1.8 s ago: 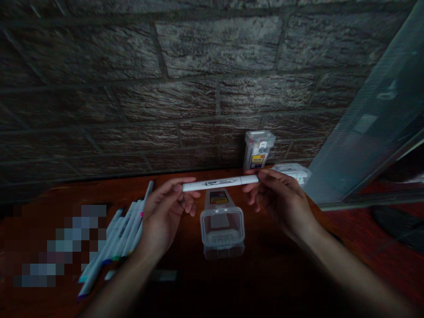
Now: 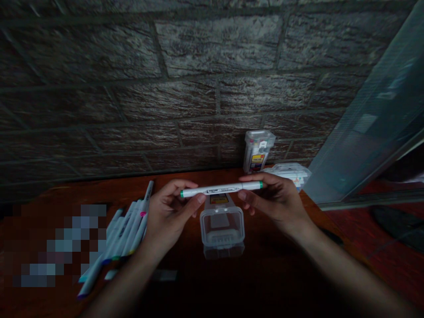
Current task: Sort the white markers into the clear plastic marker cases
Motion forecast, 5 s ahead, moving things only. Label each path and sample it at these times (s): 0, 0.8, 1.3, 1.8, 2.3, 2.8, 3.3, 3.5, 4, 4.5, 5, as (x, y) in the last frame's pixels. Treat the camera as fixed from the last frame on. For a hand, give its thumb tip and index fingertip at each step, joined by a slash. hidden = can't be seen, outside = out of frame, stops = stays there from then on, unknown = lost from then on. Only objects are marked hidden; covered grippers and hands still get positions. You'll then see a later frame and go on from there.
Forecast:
white marker with green ends: (222, 189) (220, 188) (219, 193) (225, 180) (271, 194) (267, 202) (265, 202) (265, 202) (264, 201) (237, 177) (234, 175)
left hand: (204, 195)/(197, 189) (194, 192)/(199, 183) (207, 204)/(207, 185) (214, 177)/(218, 165) (268, 201)/(276, 188) (261, 206)/(267, 195) (259, 205)/(263, 195) (258, 206)/(262, 196) (256, 205)/(263, 196) (231, 180)/(233, 166) (215, 178)/(221, 173)
right hand: (237, 195)/(238, 182) (235, 192)/(236, 183) (234, 198)/(231, 186) (236, 194)/(234, 186) (249, 187)/(242, 178) (247, 191)/(242, 183) (247, 190)/(241, 183) (247, 190)/(241, 182) (247, 192)/(240, 182) (245, 189)/(244, 182) (240, 180)/(241, 170)

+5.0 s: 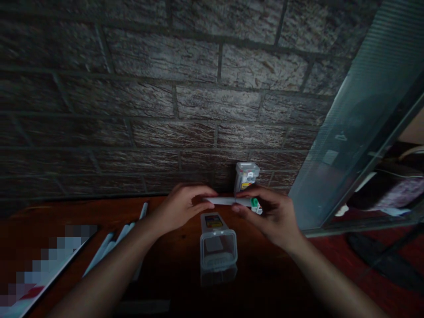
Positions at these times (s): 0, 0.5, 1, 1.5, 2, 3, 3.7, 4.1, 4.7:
white marker with green ends: (229, 201) (213, 201) (215, 200) (223, 210) (222, 182) (224, 174) (222, 181) (222, 183) (230, 181)
left hand: (213, 203)/(218, 199) (209, 194)/(215, 194) (216, 199)/(220, 196) (215, 198)/(220, 195) (213, 189)/(211, 181) (202, 180)/(202, 173) (202, 186)/(206, 183) (201, 187)/(203, 186) (212, 192)/(217, 189)
right hand: (234, 206)/(235, 198) (210, 208)/(206, 195) (221, 210)/(215, 192) (223, 216)/(217, 206) (241, 179)/(237, 177) (242, 177)/(240, 171) (238, 186)/(236, 175) (238, 186)/(234, 180) (246, 174)/(244, 170)

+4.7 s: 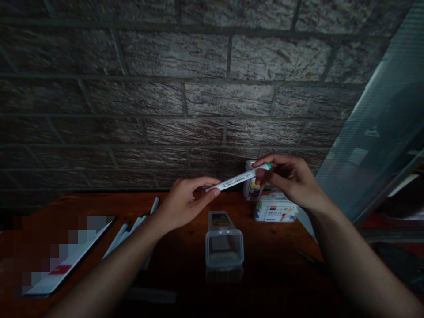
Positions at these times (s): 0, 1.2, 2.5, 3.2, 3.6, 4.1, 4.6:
white marker with green ends: (237, 179) (271, 296) (216, 264) (213, 257) stops
left hand: (218, 190)/(223, 187) (221, 238)/(230, 227) (220, 239)/(228, 244) (219, 238)/(228, 244) (219, 238)/(230, 240) (221, 211)/(221, 214) (85, 245)/(90, 245)
right hand: (255, 173)/(252, 168) outside (212, 273)/(216, 262) (211, 269)/(213, 252) (211, 275)/(216, 255) (219, 285)/(217, 267) outside/(253, 306)

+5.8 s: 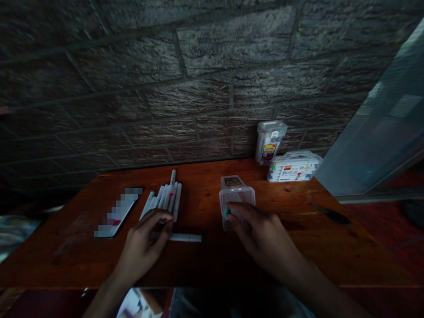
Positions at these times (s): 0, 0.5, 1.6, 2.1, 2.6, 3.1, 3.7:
white marker with dark grey ends: (178, 237) (179, 237) (229, 164) (183, 218) (181, 215) stops
white marker with purple ends: hidden hidden hidden hidden hidden (169, 189) (247, 167)
left hand: (171, 224)/(173, 221) (180, 240)/(187, 235) (209, 163)/(212, 158) (172, 239)/(175, 228) (173, 216)/(171, 220) (161, 196)/(160, 198) (228, 172)/(229, 169)
right hand: (233, 217)/(224, 210) (263, 245)/(249, 236) (271, 153)/(261, 150) (272, 156)/(267, 153) (268, 160)/(265, 155) (271, 160)/(266, 154) (280, 155)/(267, 154)

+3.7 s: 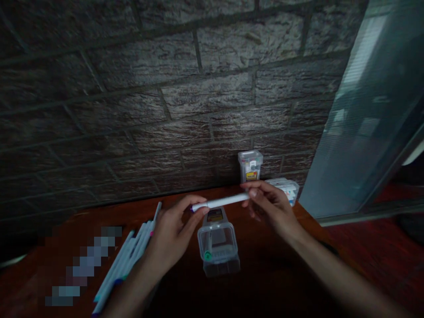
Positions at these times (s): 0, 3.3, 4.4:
white marker with purple ends: (222, 202) (199, 215) (213, 205)
left hand: (205, 208)/(207, 204) (178, 219)/(182, 215) (197, 209)/(200, 205)

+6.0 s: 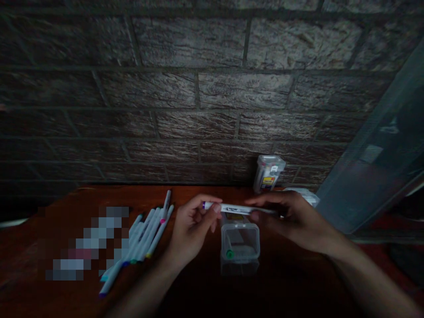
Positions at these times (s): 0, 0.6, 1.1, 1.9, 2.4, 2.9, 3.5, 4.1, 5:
left hand: (222, 205)/(223, 204) (219, 207)/(221, 202) (226, 214)/(223, 210) (229, 218)/(225, 210) (226, 212)/(225, 210) (222, 211)/(223, 208) (216, 202)/(220, 199) (210, 201)/(218, 197) (220, 210)/(223, 202)
right hand: (248, 215)/(240, 207) (261, 213)/(258, 206) (259, 215)/(259, 209) (257, 216)/(259, 208) (256, 214)/(259, 211) (257, 214)/(259, 208) (267, 205)/(263, 203) (273, 204)/(265, 199) (262, 213)/(263, 204)

